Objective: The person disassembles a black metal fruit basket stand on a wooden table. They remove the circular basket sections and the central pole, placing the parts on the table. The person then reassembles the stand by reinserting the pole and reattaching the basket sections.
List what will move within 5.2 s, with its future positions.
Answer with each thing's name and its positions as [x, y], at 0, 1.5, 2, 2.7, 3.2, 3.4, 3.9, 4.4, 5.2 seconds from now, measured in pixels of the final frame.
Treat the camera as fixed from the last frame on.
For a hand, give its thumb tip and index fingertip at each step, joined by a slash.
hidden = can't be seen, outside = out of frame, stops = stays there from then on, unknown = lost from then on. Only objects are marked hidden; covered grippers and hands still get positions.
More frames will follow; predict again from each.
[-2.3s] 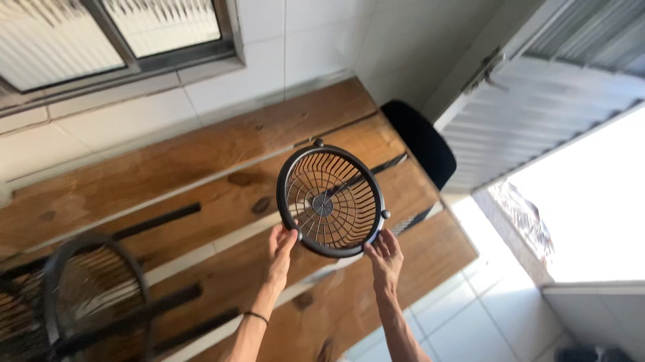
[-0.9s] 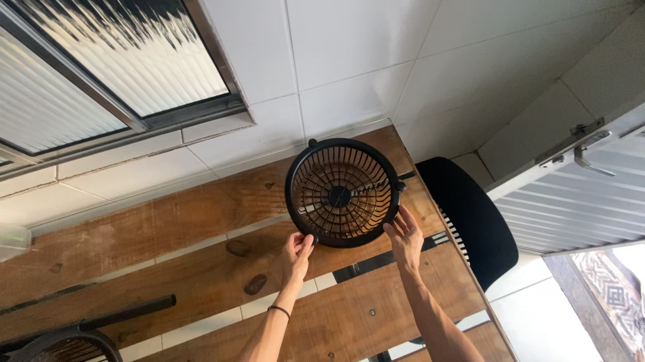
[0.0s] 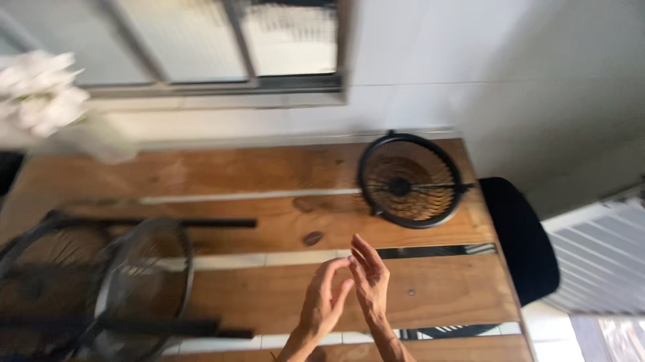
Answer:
black two-tier basket stand: [93, 287] [149, 277] [153, 277] [157, 272] [154, 267] [154, 265] [152, 267] [148, 265] [139, 266]
short black tube: [161, 327] [161, 327] [161, 327] [221, 306] [206, 303] [224, 293] [229, 285] [231, 287] [212, 293]
left hand: [350, 279]/[346, 261] [174, 314]/[170, 289] [171, 318]/[169, 293] [203, 312]/[182, 293] [200, 299]/[176, 290] [203, 298]/[179, 289] [203, 296]/[178, 290] [201, 303]/[167, 299] [178, 306]/[162, 280]
right hand: [353, 258]/[358, 239] [194, 351]/[175, 315] [270, 323]/[257, 294] [237, 312]/[267, 302] [231, 283]/[236, 274] [245, 280]/[261, 277] [246, 280]/[263, 278] [243, 286]/[262, 283] [217, 295]/[238, 277]

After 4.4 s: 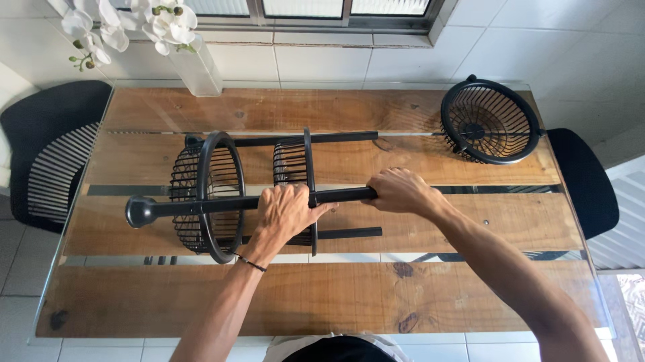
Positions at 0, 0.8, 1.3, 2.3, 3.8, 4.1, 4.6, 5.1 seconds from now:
short black tube: [367, 193] [367, 188] [369, 188] [485, 161] [471, 140] stops
left hand: [334, 209]/[300, 206] [325, 203]/[319, 178] [323, 205]/[320, 180] [439, 159]/[441, 140] [444, 157]/[449, 140] [430, 179]/[436, 155] [358, 242]/[354, 206] [302, 257]/[307, 249]
right hand: [362, 201]/[376, 201] [355, 199]/[369, 187] [362, 197]/[368, 182] [515, 183]/[528, 169] [477, 156]/[483, 140] [426, 182]/[423, 167] [340, 227]/[331, 203] [318, 243]/[315, 234]

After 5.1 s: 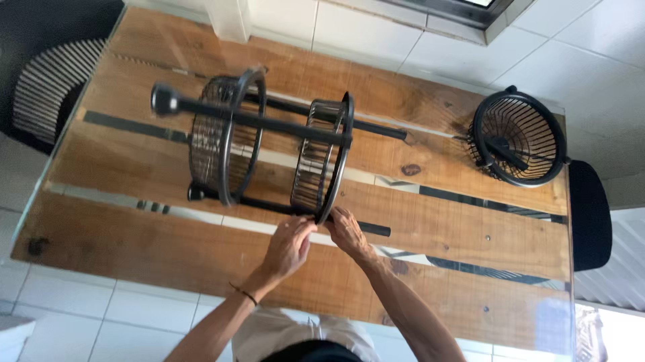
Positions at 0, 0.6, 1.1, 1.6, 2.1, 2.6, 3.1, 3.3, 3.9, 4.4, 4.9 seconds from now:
black two-tier basket stand: [267, 149] [266, 125] [264, 169] [262, 167] [256, 166] [258, 163] [255, 159] stops
short black tube: [360, 225] [377, 214] [405, 194] [403, 185] [394, 184] [396, 181] [396, 176] [397, 179] [395, 181] [394, 175] [393, 182]
left hand: [307, 232]/[315, 225] [323, 215]/[323, 203] [343, 194]/[342, 175] [351, 188]/[337, 169] [349, 191]/[325, 183] [347, 189]/[325, 180] [350, 185]/[325, 177] [348, 184]/[324, 175] [354, 182]/[322, 176] [345, 182]/[321, 173] [351, 182]/[324, 169]
right hand: [324, 220]/[322, 210] [338, 210]/[337, 198] [364, 183]/[358, 179] [371, 187]/[371, 175] [376, 206]/[403, 207] [365, 191]/[375, 193] [363, 171]/[376, 175] [365, 171]/[378, 173] [369, 190]/[378, 190] [365, 173]/[377, 177] [363, 183]/[373, 184]

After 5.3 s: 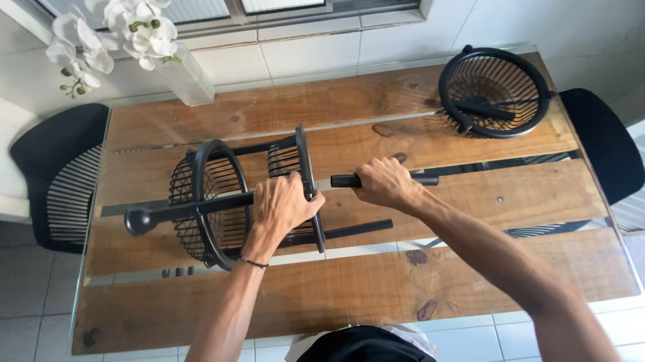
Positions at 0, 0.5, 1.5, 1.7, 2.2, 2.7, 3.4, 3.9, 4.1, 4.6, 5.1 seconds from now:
black two-tier basket stand: [242, 201] [240, 202] [245, 201] [242, 214] [242, 214] [242, 214] [242, 214] [242, 214] [242, 214] [242, 214] [266, 207]
short black tube: [384, 181] [374, 190] [364, 203] [377, 207] [458, 156] [489, 117] [466, 124] [475, 106] [482, 113] stops
left hand: [317, 194]/[296, 196] [322, 199]/[297, 163] [331, 214]/[315, 176] [350, 212]/[352, 180] [428, 159]/[432, 144] [450, 114]/[448, 105] [436, 125]/[435, 109] [444, 123]/[448, 102] [438, 157]/[439, 132] [388, 247]/[376, 211] [334, 278]/[329, 257]
right hand: [355, 181]/[367, 181] [349, 198]/[359, 181] [358, 210]/[354, 190] [361, 212]/[357, 189] [480, 175]/[488, 157] [511, 129]/[518, 116] [493, 125]/[488, 113] [498, 118]/[492, 110] [466, 143]/[463, 133] [382, 205]/[370, 195] [344, 255]/[335, 245]

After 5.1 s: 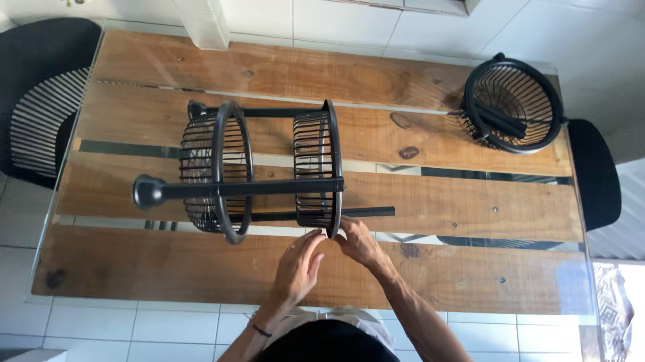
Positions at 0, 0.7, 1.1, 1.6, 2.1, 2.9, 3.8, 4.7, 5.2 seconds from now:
black two-tier basket stand: [259, 171] [265, 141] [256, 142] [253, 158] [254, 159] [249, 155] [244, 156] stops
short black tube: [364, 212] [364, 212] [364, 212] [385, 187] [381, 184] [381, 180] [376, 167] [371, 162] [370, 164]
left hand: [323, 255]/[323, 234] [329, 234]/[321, 211] [335, 215]/[329, 197] [339, 201]/[326, 180] [340, 196]/[322, 176] [341, 191]/[314, 181] [338, 181]/[306, 176] stops
right hand: [335, 234]/[329, 223] [331, 187]/[327, 178] [340, 161]/[334, 153] [349, 191]/[346, 189] [352, 190]/[363, 198] [349, 194]/[361, 181] [358, 178]/[376, 169] [376, 174]/[391, 175] [377, 181]/[398, 167]

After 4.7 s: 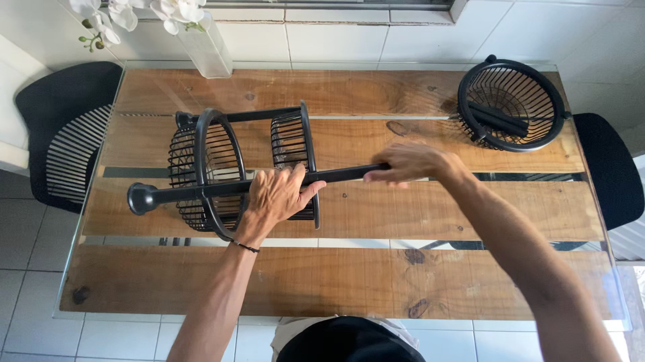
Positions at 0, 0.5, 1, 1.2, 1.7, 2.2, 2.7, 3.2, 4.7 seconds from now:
black two-tier basket stand: [242, 173] [238, 171] [238, 172] [238, 170] [233, 171] [239, 170] [241, 169] [226, 185] [226, 185]
short black tube: [366, 171] [367, 169] [367, 168] [368, 168] [369, 173] [373, 190] [352, 203] [452, 170] [515, 83]
left hand: [324, 185]/[296, 185] [324, 187]/[296, 183] [322, 189]/[296, 182] [323, 189]/[295, 186] [325, 194]/[289, 187] [323, 195]/[302, 170] [320, 199]/[310, 167] [379, 202]/[387, 183] [464, 148]/[456, 135]
right hand: [365, 180]/[382, 181] [366, 186]/[387, 172] [364, 184]/[376, 164] [366, 185]/[374, 167] [368, 186]/[379, 176] [379, 205]/[387, 196] [371, 216]/[380, 207] [422, 222]/[428, 205] [480, 143]/[484, 132]

